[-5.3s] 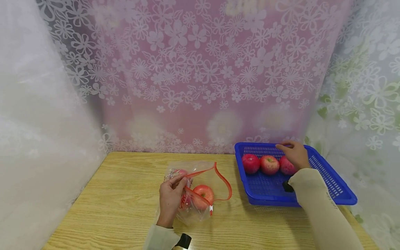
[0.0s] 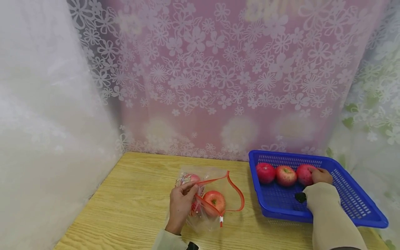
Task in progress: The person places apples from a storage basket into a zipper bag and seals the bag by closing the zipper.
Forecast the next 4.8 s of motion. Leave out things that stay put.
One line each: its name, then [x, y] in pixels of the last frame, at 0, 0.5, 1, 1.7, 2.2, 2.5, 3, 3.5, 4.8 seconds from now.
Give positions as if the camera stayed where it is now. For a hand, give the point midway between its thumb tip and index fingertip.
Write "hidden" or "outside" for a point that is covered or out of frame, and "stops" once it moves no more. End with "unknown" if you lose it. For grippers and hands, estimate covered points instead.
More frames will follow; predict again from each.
pinkish-red apple: hidden hidden [309, 172] [306, 169] [302, 166] [300, 164] [297, 166] [294, 167] [281, 179]

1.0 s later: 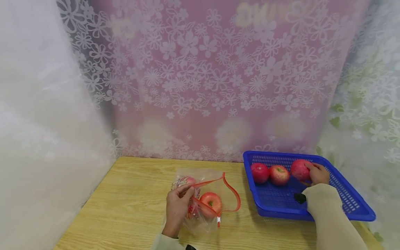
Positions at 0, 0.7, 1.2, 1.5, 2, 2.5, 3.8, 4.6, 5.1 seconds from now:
pinkish-red apple: [301, 170] [298, 167] [294, 164] [292, 163] [290, 164] [286, 165] [275, 178] [263, 185] [252, 191]
right hand: [309, 161] [303, 157] [302, 154] [301, 153] [299, 154] [296, 155] [283, 167] [272, 174] [259, 180]

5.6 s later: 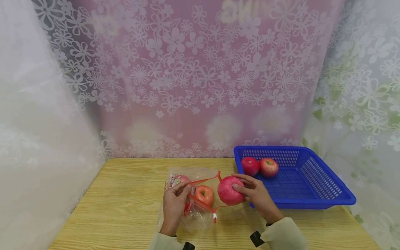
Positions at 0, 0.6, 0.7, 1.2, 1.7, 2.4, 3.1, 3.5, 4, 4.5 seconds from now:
pinkish-red apple: [231, 190] [221, 192] [220, 192] [215, 193] [208, 194] stops
right hand: [237, 178] [226, 181] [225, 181] [220, 182] [222, 182] [232, 183] [230, 186] [231, 189] [231, 195] [230, 194]

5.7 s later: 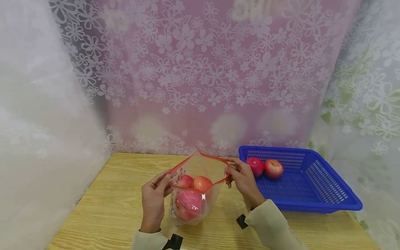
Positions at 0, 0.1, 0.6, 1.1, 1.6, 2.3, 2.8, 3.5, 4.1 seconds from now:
pinkish-red apple: [189, 203] [189, 202] [191, 201] [194, 200] [193, 195] [193, 194] [192, 194] stops
right hand: [227, 162] [226, 159] [227, 155] [230, 156] [229, 156] [233, 156] [243, 153] [256, 149] [267, 149]

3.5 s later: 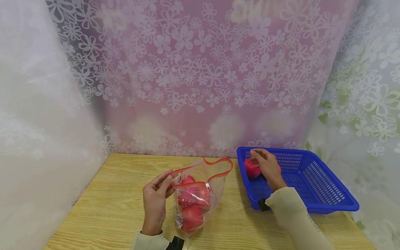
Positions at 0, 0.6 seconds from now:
right hand: [255, 150] [265, 150]

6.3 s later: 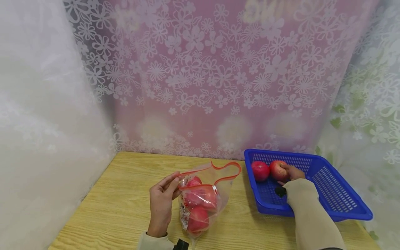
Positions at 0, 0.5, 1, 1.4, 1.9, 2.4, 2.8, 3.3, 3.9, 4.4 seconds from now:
red-yellow apple: [279, 170] [279, 166] [280, 161] [277, 158] [271, 156] [266, 157] [264, 156] [261, 156] [256, 157] [248, 160]

